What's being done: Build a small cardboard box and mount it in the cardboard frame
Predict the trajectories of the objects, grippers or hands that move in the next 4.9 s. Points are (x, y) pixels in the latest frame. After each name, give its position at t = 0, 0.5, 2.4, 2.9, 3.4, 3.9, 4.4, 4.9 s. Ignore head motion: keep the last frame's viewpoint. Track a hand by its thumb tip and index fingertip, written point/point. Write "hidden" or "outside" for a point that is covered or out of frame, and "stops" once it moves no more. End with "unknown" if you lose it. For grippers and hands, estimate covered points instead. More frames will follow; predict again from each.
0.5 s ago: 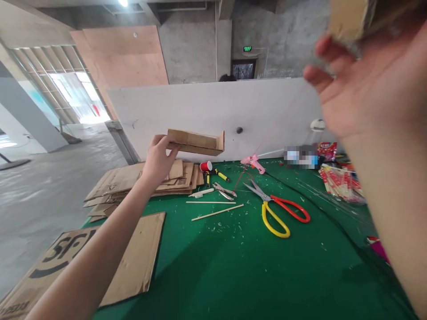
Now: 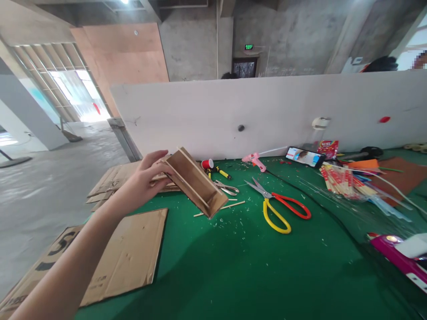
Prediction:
small cardboard box: (287, 68) (245, 99) (98, 154) (136, 156) (162, 177) (200, 184) (228, 159) (231, 151)
cardboard frame with two wooden rails: (195, 183) (211, 225) (203, 205) (203, 205) (203, 205) (203, 205) (203, 206) (207, 207)
thin red string: hidden hidden (204, 147) (250, 134) (305, 118) hidden hidden hidden
left hand: (169, 177)/(173, 176) (184, 218)/(201, 211) (109, 158)/(98, 144) (135, 158)/(135, 151) (163, 176)/(163, 168) (193, 187)/(196, 163) (192, 181)/(186, 187) (203, 201)/(198, 166)

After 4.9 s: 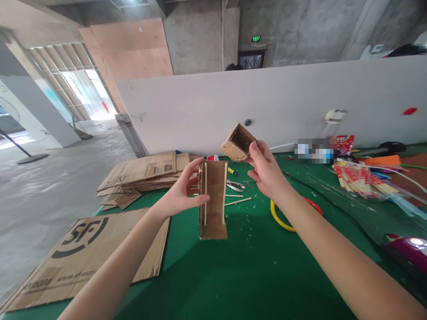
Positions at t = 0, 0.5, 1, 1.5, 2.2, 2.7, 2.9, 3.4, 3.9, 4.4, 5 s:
small cardboard box: (239, 143) (230, 151) (227, 154) (219, 158) (215, 163) (215, 160) (218, 160) (219, 168) (220, 171) (219, 170) (221, 177)
left hand: (210, 195)/(204, 159) (212, 194)/(209, 163) (220, 191)/(218, 178) (221, 189)/(223, 196) (206, 189)/(205, 178) (205, 177)/(201, 183) (206, 177)/(201, 184) (204, 178)/(204, 180) (207, 181)/(206, 184) (205, 184)/(202, 188) (205, 185)/(204, 190)
right hand: (250, 143)/(247, 146) (237, 151)/(237, 153) (232, 155)/(235, 154) (221, 165)/(229, 153) (217, 173)/(227, 156) (217, 170)/(228, 157) (220, 165)/(230, 158) (223, 164)/(230, 169) (223, 170)/(231, 171) (222, 170)/(227, 169) (221, 180)/(219, 168)

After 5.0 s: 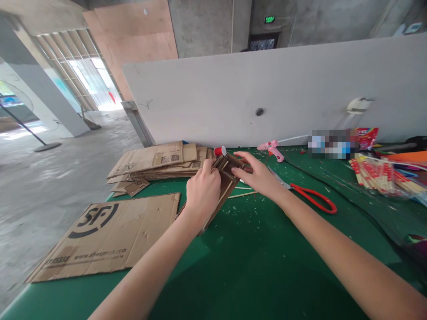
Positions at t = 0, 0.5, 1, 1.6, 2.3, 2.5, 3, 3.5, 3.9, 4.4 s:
small cardboard box: (233, 166) (230, 169) (230, 172) (232, 175) (231, 176) (232, 175) (232, 168) (234, 168) stops
cardboard frame with two wooden rails: (222, 191) (220, 194) (220, 203) (223, 203) (224, 202) (224, 201) (223, 189) (214, 184) (214, 183) (215, 181)
left hand: (216, 174)/(214, 179) (212, 184)/(214, 183) (215, 185)/(215, 190) (215, 189)/(217, 192) (216, 187)/(217, 191) (216, 186)/(217, 191) (217, 178)/(215, 180) (219, 201)/(229, 190) (222, 195)/(231, 188) (228, 190)/(235, 188)
right hand: (233, 170)/(230, 157) (239, 162)/(233, 163) (237, 164)/(241, 175) (238, 168)/(235, 176) (239, 168)/(236, 173) (240, 167)/(235, 174) (245, 163)/(236, 164) (247, 163)/(237, 162) (248, 163)/(237, 162) (249, 159)/(246, 164)

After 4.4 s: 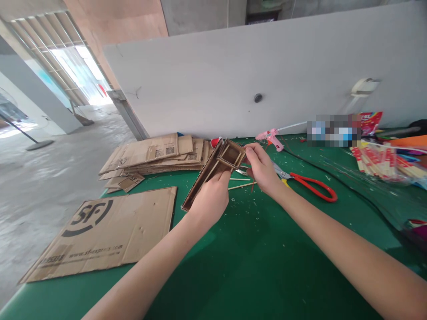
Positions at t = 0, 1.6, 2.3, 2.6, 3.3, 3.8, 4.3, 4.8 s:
small cardboard box: (232, 155) (221, 158) (232, 151) (231, 160) (234, 160) (232, 162) (232, 160) (241, 154)
cardboard frame with two wooden rails: (209, 172) hidden (223, 189) (221, 197) (222, 196) (221, 197) (223, 190) (238, 171)
right hand: (246, 147)/(243, 153) (234, 159)/(231, 149) (241, 141)/(238, 145) (238, 150)/(228, 147) (234, 160)/(227, 155) (232, 161)/(224, 158) (234, 159)/(227, 144) (249, 154)/(237, 142)

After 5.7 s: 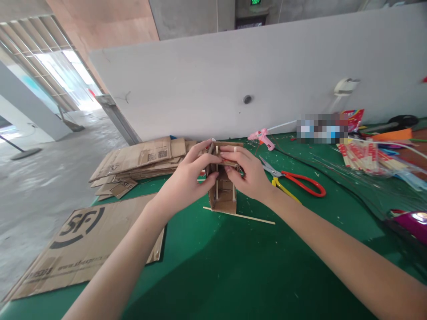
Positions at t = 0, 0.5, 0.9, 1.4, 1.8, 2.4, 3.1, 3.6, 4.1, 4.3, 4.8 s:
small cardboard box: (225, 166) (225, 172) (217, 166) (212, 165) (213, 165) (213, 169) (213, 166) (205, 163) (211, 166) stops
cardboard frame with two wooden rails: (223, 182) (223, 180) (214, 174) (210, 173) (211, 173) (210, 173) (210, 172) (203, 167) (210, 170) stops
left hand: (213, 172)/(222, 164) (210, 174)/(219, 171) (192, 168)/(205, 155) (188, 166)/(201, 155) (192, 167)/(203, 157) (192, 169)/(203, 158) (194, 168)/(204, 156) (190, 167)/(196, 155) (194, 168)/(201, 156) stops
right hand: (229, 169)/(218, 159) (226, 179)/(217, 166) (237, 159)/(234, 151) (231, 198)/(213, 191) (227, 195)/(219, 195) (222, 195)/(219, 199) (223, 188)/(226, 192) (225, 180)/(224, 180) (224, 189)/(213, 187) (225, 187)/(219, 188) (223, 187)/(223, 189)

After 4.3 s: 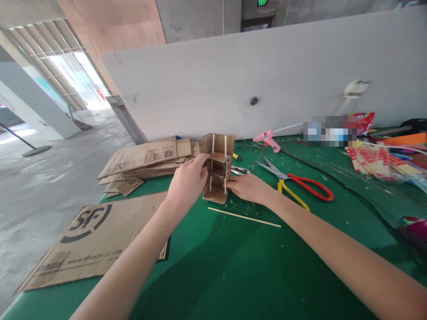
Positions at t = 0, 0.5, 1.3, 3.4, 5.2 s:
small cardboard box: (220, 165) (219, 166) (221, 166) (229, 160) (199, 140)
cardboard frame with two wooden rails: (218, 170) (216, 171) (216, 169) (239, 150) (211, 155)
left hand: (202, 168)/(209, 157) (200, 168)/(209, 158) (203, 167)/(210, 157) (203, 163)/(221, 152) (191, 152)/(186, 143)
right hand: (231, 188)/(225, 189) (229, 187)/(229, 190) (230, 186)/(229, 189) (229, 178)/(223, 176) (294, 229)/(278, 210)

